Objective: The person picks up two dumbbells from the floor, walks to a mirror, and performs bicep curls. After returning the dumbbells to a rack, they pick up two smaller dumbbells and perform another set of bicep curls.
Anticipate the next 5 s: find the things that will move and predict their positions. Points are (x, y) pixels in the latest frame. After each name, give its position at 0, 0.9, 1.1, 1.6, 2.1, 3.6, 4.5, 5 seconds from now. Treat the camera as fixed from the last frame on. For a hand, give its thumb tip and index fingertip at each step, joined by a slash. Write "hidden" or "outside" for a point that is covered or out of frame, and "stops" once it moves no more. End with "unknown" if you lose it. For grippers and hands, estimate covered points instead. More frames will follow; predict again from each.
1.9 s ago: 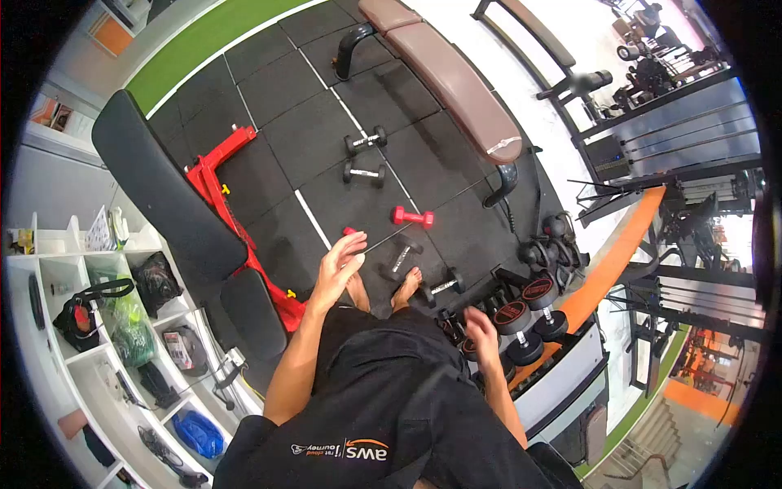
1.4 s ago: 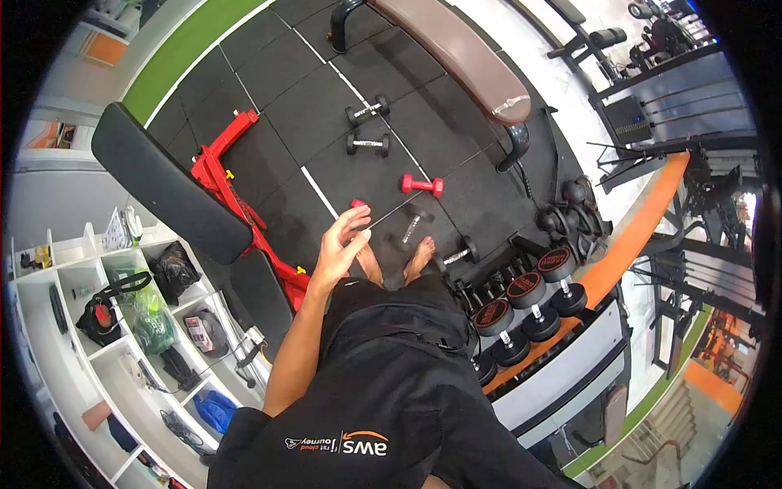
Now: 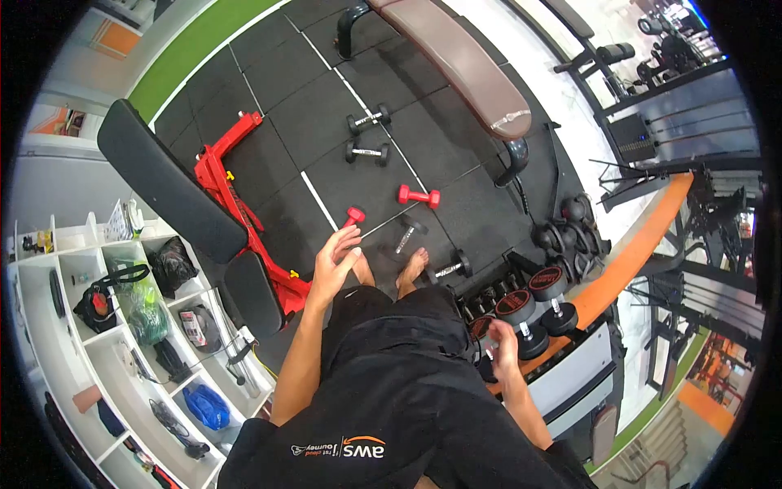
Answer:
red hex dumbbell: (351, 221) (351, 221) (351, 221) (351, 221) (351, 221) (349, 225) (378, 213) (378, 210)
left hand: (359, 250)/(355, 227) (350, 236)/(336, 210) (354, 231)/(340, 209) (362, 223)/(349, 214) (366, 235)/(352, 218) (359, 225)/(354, 226) (386, 209)/(381, 211) (386, 208)/(382, 209)
right hand: (498, 325)/(494, 321) (388, 212)/(373, 211) (387, 208)/(375, 208) (397, 205)/(386, 208) (391, 206)/(392, 206) (412, 198)/(414, 196) stops

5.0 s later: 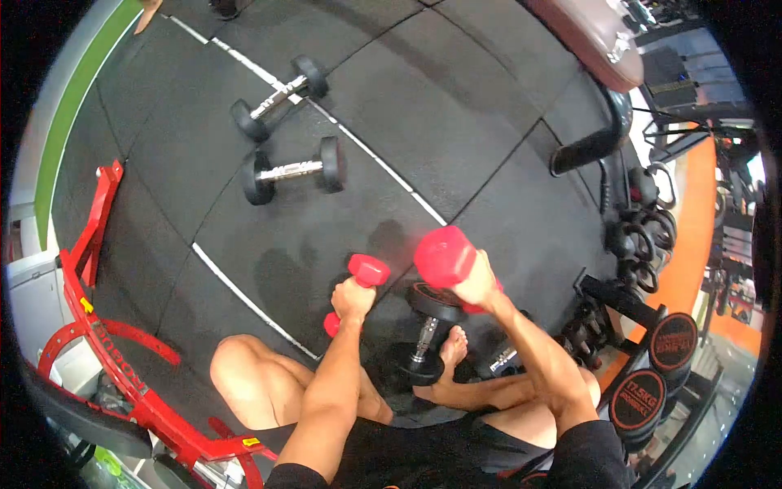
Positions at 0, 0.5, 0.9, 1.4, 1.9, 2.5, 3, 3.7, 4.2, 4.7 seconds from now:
red hex dumbbell: (354, 293) (355, 296) (360, 311) outside hidden hidden hidden hidden hidden hidden
red hex dumbbell: (459, 271) (536, 370) (553, 400) outside hidden hidden hidden hidden hidden hidden
left hand: (368, 284)/(361, 283) (370, 283)/(360, 281) (375, 299)/(373, 300) outside unknown
right hand: (437, 277)/(444, 263) (522, 365)/(522, 372) (526, 402)/(521, 378) outside unknown

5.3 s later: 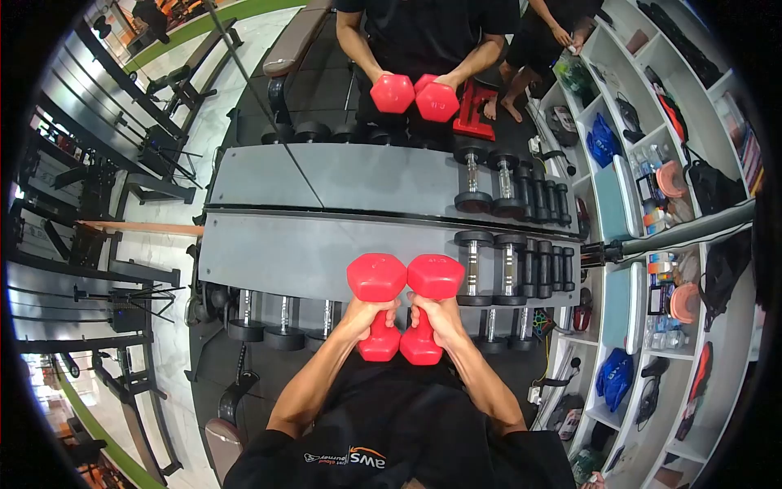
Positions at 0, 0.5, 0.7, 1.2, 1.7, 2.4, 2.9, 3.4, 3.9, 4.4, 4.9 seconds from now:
red hex dumbbell: (378, 307) (393, 290) (395, 288) (401, 276) (405, 268) stops
red hex dumbbell: (428, 309) (432, 292) (432, 289) (434, 277) (436, 267) stops
left hand: (396, 301)/(395, 300) (409, 276)/(408, 275) (410, 274)/(409, 273) (415, 261)/(414, 263) (419, 252)/(416, 257) (419, 250)/(417, 256) (408, 252)/(402, 257) (407, 249)/(402, 255) (403, 252)/(400, 255) (401, 254)/(399, 256) (407, 250)/(404, 256)
right hand: (409, 295)/(412, 292) (420, 272)/(421, 276) (419, 268)/(420, 274) (420, 255)/(423, 265) (423, 245)/(425, 253) stops

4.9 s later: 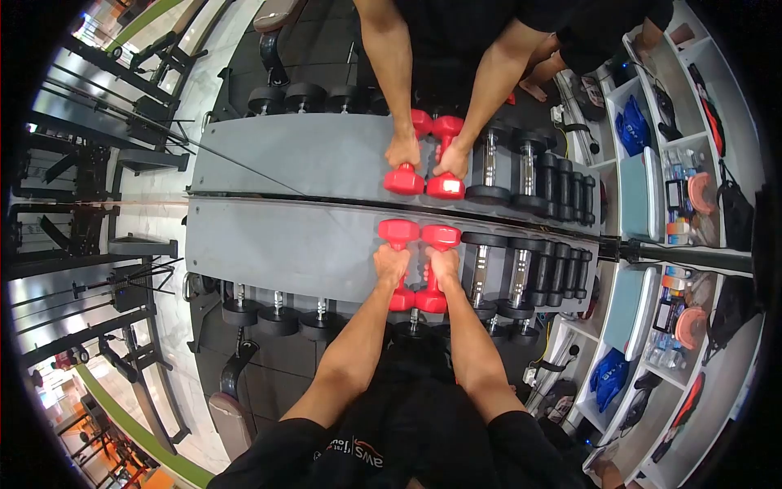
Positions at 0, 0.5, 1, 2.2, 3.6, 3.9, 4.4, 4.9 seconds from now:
left hand: (406, 248)/(403, 253) (410, 246)/(404, 252) (412, 249)/(396, 248) (374, 383)/(345, 351) outside/(305, 484) outside outside outside
right hand: (426, 249)/(426, 253) (426, 248)/(427, 250) (427, 249)/(428, 252) (423, 354)/(429, 317) (339, 477)/(301, 459) outside/(308, 476) outside/(299, 482) outside/(271, 487)

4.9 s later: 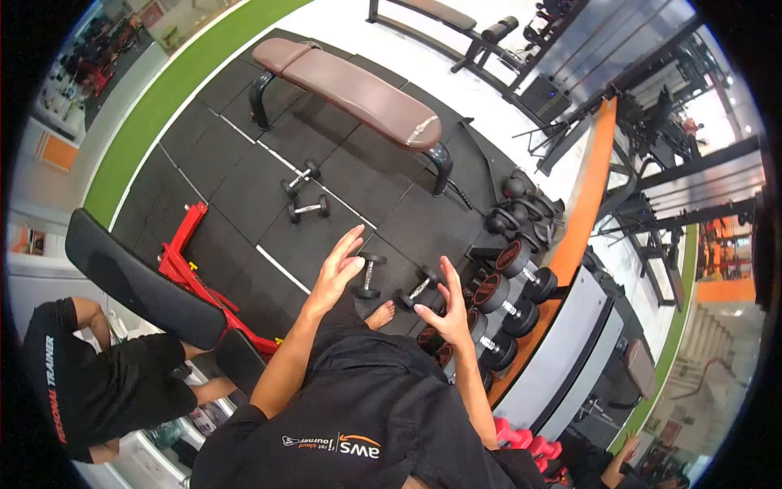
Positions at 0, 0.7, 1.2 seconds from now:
left hand: (362, 261)/(360, 228) (301, 152)/(305, 137) (250, 129)/(249, 117)
right hand: (416, 310)/(447, 259) (345, 179)/(368, 138) (296, 135)/(308, 94)

